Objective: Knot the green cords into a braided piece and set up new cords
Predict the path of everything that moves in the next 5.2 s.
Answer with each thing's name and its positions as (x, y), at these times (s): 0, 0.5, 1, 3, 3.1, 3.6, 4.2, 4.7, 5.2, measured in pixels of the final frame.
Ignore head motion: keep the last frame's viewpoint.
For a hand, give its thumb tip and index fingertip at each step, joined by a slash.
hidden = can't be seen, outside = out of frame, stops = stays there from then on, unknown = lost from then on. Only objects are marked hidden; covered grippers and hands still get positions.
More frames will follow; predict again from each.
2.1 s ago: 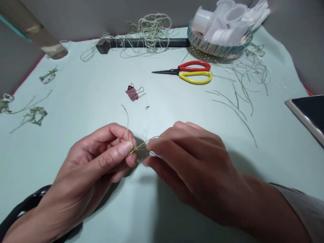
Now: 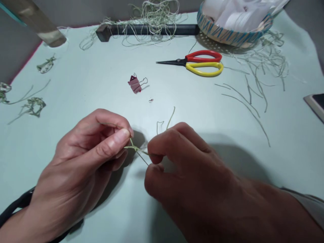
green braided cord piece: (133, 146) (132, 141) (126, 141) (153, 145) (157, 143) (226, 111) (190, 102) hidden hidden
thin green cord strands: (165, 130) (156, 136) (153, 139) hidden hidden hidden (229, 60) hidden hidden
left hand: (134, 131)/(126, 136) (130, 130)/(120, 136) (134, 128)/(124, 136) (151, 139)/(147, 140) (154, 137)/(148, 140) unknown
right hand: (168, 163)/(163, 186) (172, 165)/(176, 207) unknown

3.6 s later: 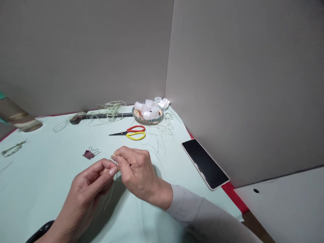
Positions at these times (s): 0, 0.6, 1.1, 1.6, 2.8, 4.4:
green braided cord piece: (113, 174) (99, 174) (52, 188) (68, 176) (96, 156) (83, 162)
thin green cord strands: hidden (118, 155) (99, 165) (100, 166) hidden (138, 145)
left hand: (118, 167)/(115, 176) (109, 152)/(101, 163) (81, 156)/(76, 172) (88, 156)/(83, 168) (100, 153)/(107, 148) (86, 155)/(84, 169)
right hand: (113, 157)/(112, 168) (122, 143)/(122, 154) (82, 161)/(83, 161) (91, 155)/(94, 168) (96, 149)/(107, 158) (142, 147)/(155, 162)

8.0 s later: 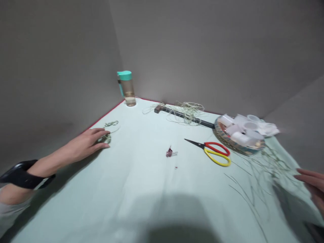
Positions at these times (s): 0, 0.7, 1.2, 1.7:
smartphone: (315, 233) outside outside outside

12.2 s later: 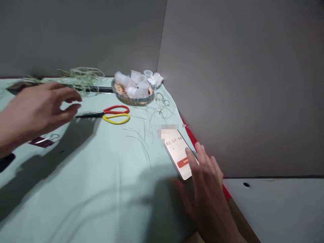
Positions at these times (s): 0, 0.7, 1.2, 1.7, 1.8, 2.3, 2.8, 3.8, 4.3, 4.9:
smartphone: (178, 153) (142, 136) stops
tangled bunch of pale green cords: (85, 79) (85, 79) (85, 79) (81, 86) (82, 87) (83, 88) (82, 82) (64, 82) (54, 81) (52, 84)
right hand: (177, 173)/(184, 149) (121, 121)/(113, 116) (76, 89)/(79, 80) (84, 86)/(87, 79) (86, 87)/(89, 80) (81, 84)/(85, 77) (66, 71)/(71, 65) (59, 78)/(63, 74) (64, 64)/(68, 62) (58, 48)/(62, 47)

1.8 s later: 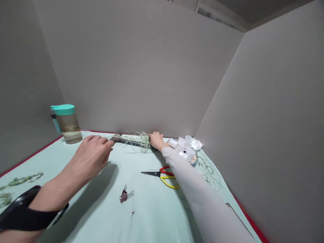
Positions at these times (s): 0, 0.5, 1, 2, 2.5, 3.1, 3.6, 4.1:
tangled bunch of pale green cords: (142, 141) (142, 142) (145, 139) (137, 138) (132, 137) (131, 139) (139, 145) (137, 145)
left hand: (106, 147)/(110, 155) (113, 155)/(121, 160) (124, 155)/(120, 157) (125, 127)/(125, 127) (116, 124)/(115, 124) (117, 127)/(115, 126) (139, 130)/(138, 126) (141, 131)/(138, 135)
right hand: (147, 142)/(149, 138) (144, 140)/(147, 135) (143, 132)/(145, 129) (139, 137)/(140, 134) (146, 130)/(146, 128) (149, 123)/(148, 121) (139, 122)/(139, 122) (137, 124)/(137, 124)

